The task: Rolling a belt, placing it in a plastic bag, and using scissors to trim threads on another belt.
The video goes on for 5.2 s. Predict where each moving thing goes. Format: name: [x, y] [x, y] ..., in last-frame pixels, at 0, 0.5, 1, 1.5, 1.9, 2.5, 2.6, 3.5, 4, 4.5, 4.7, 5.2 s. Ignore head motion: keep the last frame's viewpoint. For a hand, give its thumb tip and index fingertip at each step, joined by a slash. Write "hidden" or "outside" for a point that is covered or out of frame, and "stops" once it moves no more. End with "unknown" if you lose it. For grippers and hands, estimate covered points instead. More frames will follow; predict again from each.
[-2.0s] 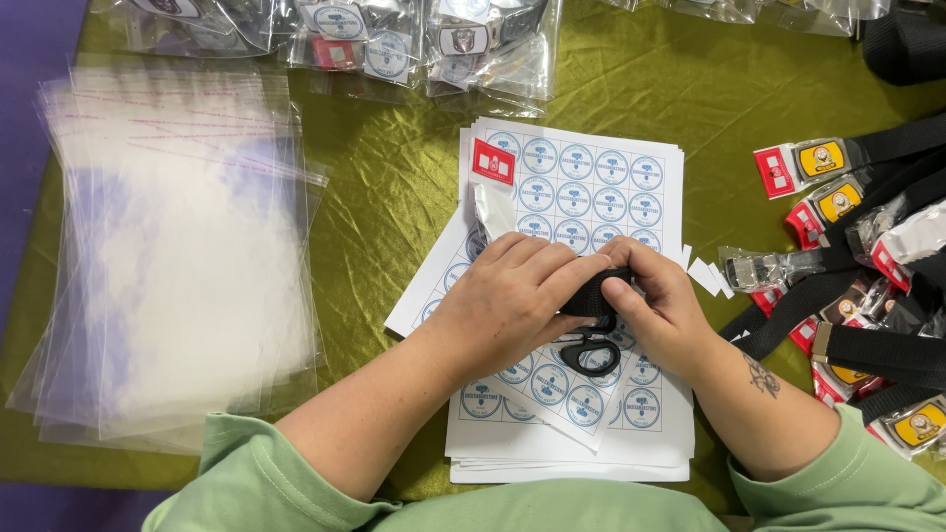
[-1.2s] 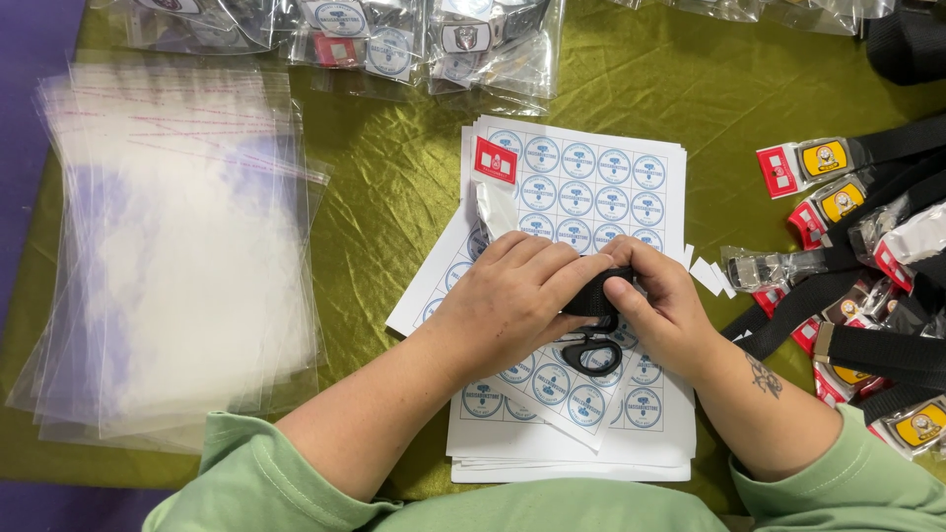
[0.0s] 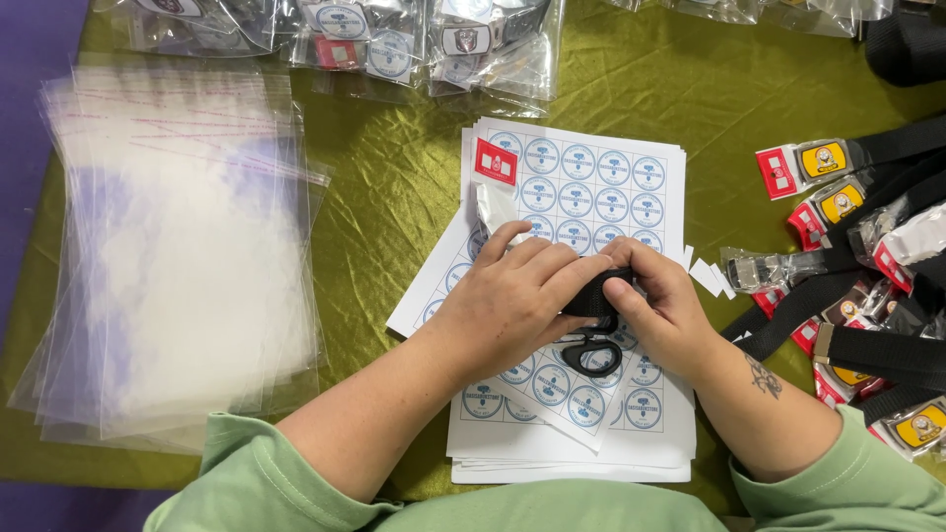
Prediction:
black belt with brown buckle and red tag: [572, 281] [572, 281] [574, 282] [575, 282] [574, 282] [608, 272] [617, 266] [597, 260] [612, 248] [599, 230] [597, 234] [596, 226]
left hand: [589, 313]/[604, 258] [590, 315]/[602, 260] [590, 315]/[605, 257] [591, 315]/[606, 258] [591, 315]/[605, 258] [597, 305]/[606, 228] [597, 297]/[601, 217] [581, 287]/[600, 224] [572, 274]/[578, 182] [533, 251]/[553, 195] [549, 235]/[552, 169] [257, 216]/[162, 167]
right hand: [610, 277]/[609, 291] [608, 279]/[610, 291] [608, 277]/[609, 291] [608, 277]/[608, 291] [610, 276]/[609, 290] [672, 261]/[655, 279] [690, 255]/[659, 276] [607, 282]/[614, 262] [649, 254]/[668, 256] [605, 269]/[612, 254] [581, 282]/[614, 253] [591, 263]/[606, 247]

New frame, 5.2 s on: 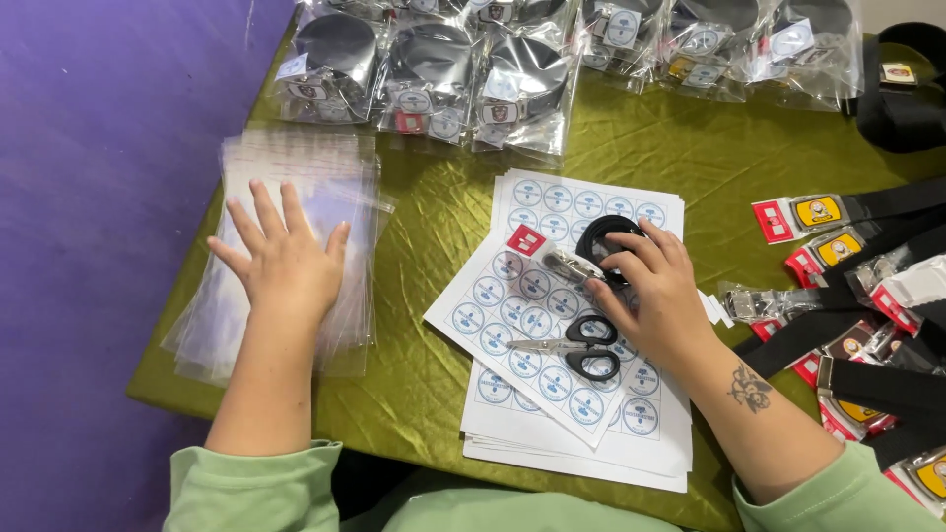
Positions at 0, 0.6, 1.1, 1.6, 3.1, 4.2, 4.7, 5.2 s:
black belt with brown buckle and red tag: [596, 251] [614, 234] [647, 217] [607, 253] [661, 228] [656, 233] [650, 247] [653, 244]
clear plastic bag: [288, 270] [394, 196] [470, 222] stops
left hand: [341, 227]/[285, 191] [417, 228]/[415, 178] [592, 284]/[572, 211] [597, 262]/[602, 231] [559, 270]/[567, 249] [546, 268]/[566, 223] [564, 286]/[585, 236] [554, 264]/[575, 216]
right hand: [592, 281]/[605, 269] [614, 255]/[627, 254] [650, 245]/[650, 248] [601, 299]/[621, 282] [659, 242]/[666, 257] [653, 250]/[662, 261] [636, 267]/[662, 266] [630, 266]/[676, 238]

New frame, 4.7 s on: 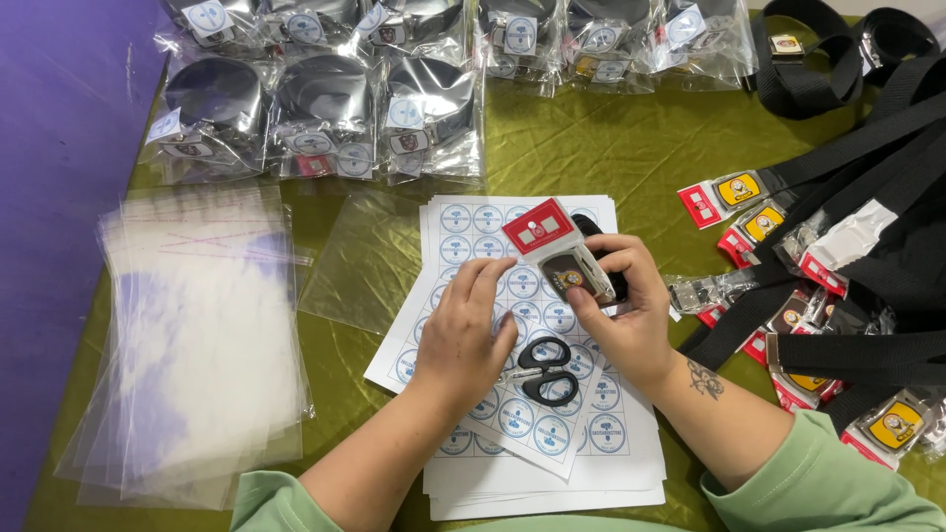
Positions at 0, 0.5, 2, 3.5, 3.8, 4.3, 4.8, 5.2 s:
black belt with brown buckle and red tag: [578, 263] [579, 262] [567, 255] [562, 281] [564, 287] [575, 272] [554, 289] [542, 338]
clear plastic bag: [389, 266] [389, 266] [480, 223] [485, 228] [500, 226] [501, 224] [497, 251] [497, 266]
left hand: [501, 316]/[512, 261] [486, 296]/[496, 245] [493, 284]/[517, 259] [498, 285]/[501, 237] [518, 301]/[546, 254] [531, 323]/[564, 274] [475, 288]/[500, 233] [509, 281]/[511, 238]
right hand: [567, 287]/[594, 280] [561, 288]/[600, 252] [551, 283]/[574, 237] [555, 305]/[580, 267] [550, 312]/[580, 266] [555, 301]/[597, 252] [532, 325]/[568, 277] [526, 378]/[540, 307]

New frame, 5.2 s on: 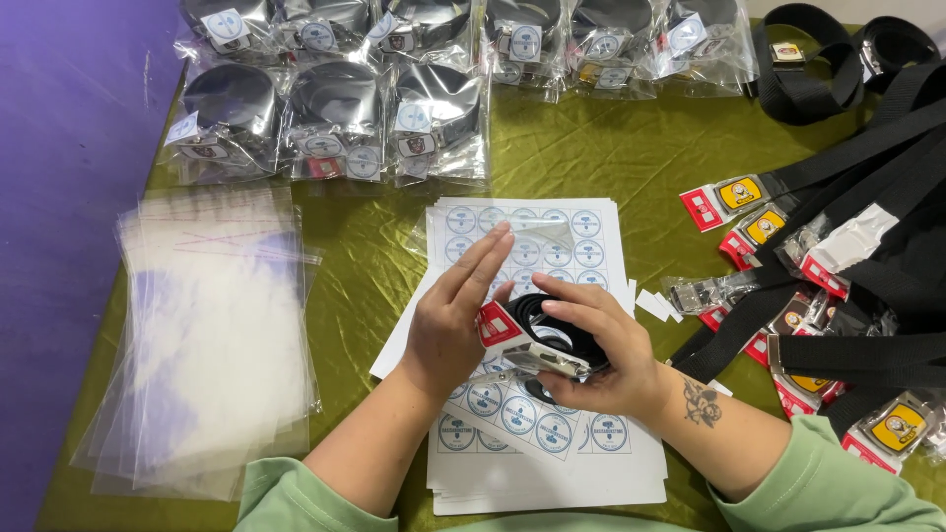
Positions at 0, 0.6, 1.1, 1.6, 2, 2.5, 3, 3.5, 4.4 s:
black belt with brown buckle and red tag: [545, 335] [551, 298] [558, 291] [568, 278] [564, 269] [563, 294] [550, 278] [541, 290] [505, 272]
clear plastic bag: [503, 266] [495, 244] [500, 241] [498, 238] [508, 243] [505, 240] [466, 242] [482, 257] [462, 262]
left hand: [513, 280]/[516, 238] [510, 291]/[516, 237] [515, 301]/[533, 247] [528, 324]/[559, 269] [559, 334]/[577, 290] [378, 243]/[443, 215] [468, 261]/[501, 244] [518, 285]/[517, 264] [496, 268]/[496, 248]
right hand: [529, 374]/[544, 305] [551, 318]/[550, 259] [549, 303]/[547, 265] [564, 297]/[584, 242] [576, 280]/[581, 228] [571, 322]/[567, 270] [543, 297]/[544, 249] [523, 334]/[583, 241] [544, 307]/[534, 265]

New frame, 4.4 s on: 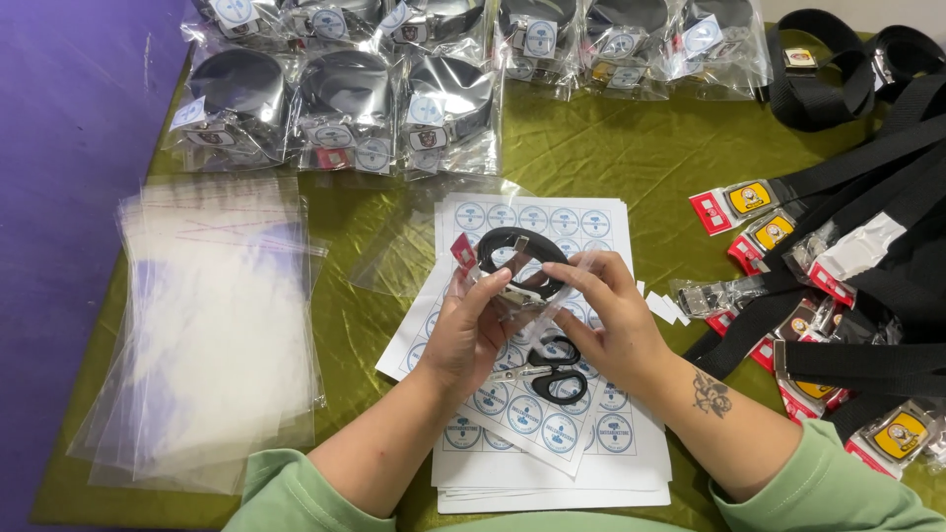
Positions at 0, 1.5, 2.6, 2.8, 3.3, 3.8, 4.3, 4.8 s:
black belt with brown buckle and red tag: [516, 269] [529, 264] [531, 264] [530, 264] [531, 258] [533, 266] [525, 259] [531, 255]
clear plastic bag: [473, 257] [509, 267] [568, 281] [573, 286] [567, 285] [568, 290] [556, 281] [575, 287]
left hand: [509, 265]/[508, 244] [547, 276]/[537, 254] [513, 270]/[530, 249] [530, 287]/[536, 271] [490, 257]/[499, 235] [474, 252]/[456, 229] [495, 255]/[488, 230] [530, 273]/[527, 251]
right hand: [553, 305]/[546, 263] [555, 311]/[543, 292] [546, 313]/[541, 287] [542, 318]/[542, 275] [544, 312]/[542, 273] [542, 311]/[537, 287] [549, 319]/[542, 297] [546, 315]/[552, 278]

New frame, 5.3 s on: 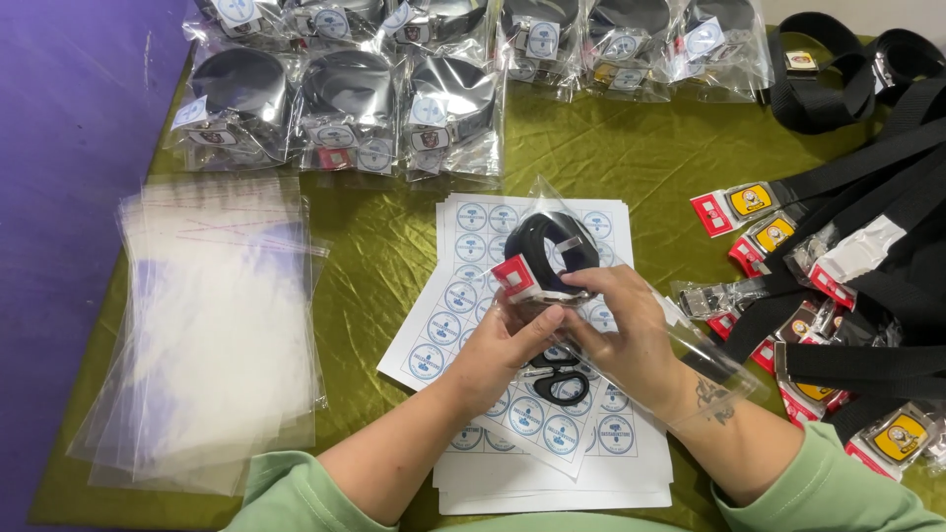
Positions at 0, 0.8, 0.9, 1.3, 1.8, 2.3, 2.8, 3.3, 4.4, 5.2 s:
black belt with brown buckle and red tag: [547, 260] [502, 272] [492, 269] [492, 233] [491, 230] [491, 230] [491, 230] [491, 230] [491, 230] [521, 259]
clear plastic bag: [609, 307] [562, 288] [552, 290] [559, 235] [560, 237] [560, 237] [560, 237] [560, 237] [560, 237] [588, 286]
small blue and white logo label: hidden hidden hidden hidden hidden [523, 316] [547, 298] [536, 304] [689, 225] [569, 293]
left hand: [571, 305]/[562, 280] [502, 352]/[491, 223] [502, 348]/[497, 227] [506, 291]/[478, 202] [506, 362]/[500, 318] [511, 312]/[514, 303] [532, 296]/[533, 281] [535, 287]/[529, 270] [460, 232]/[437, 197] [520, 336]/[507, 227]
right hand: [558, 309]/[562, 282] [558, 295]/[546, 277] [546, 297]/[531, 273] [656, 236]/[657, 193] [550, 334]/[546, 338] [540, 375]/[549, 355] [565, 298]/[560, 297] [551, 324]/[547, 331] [705, 228]/[696, 214] [585, 301]/[577, 281]

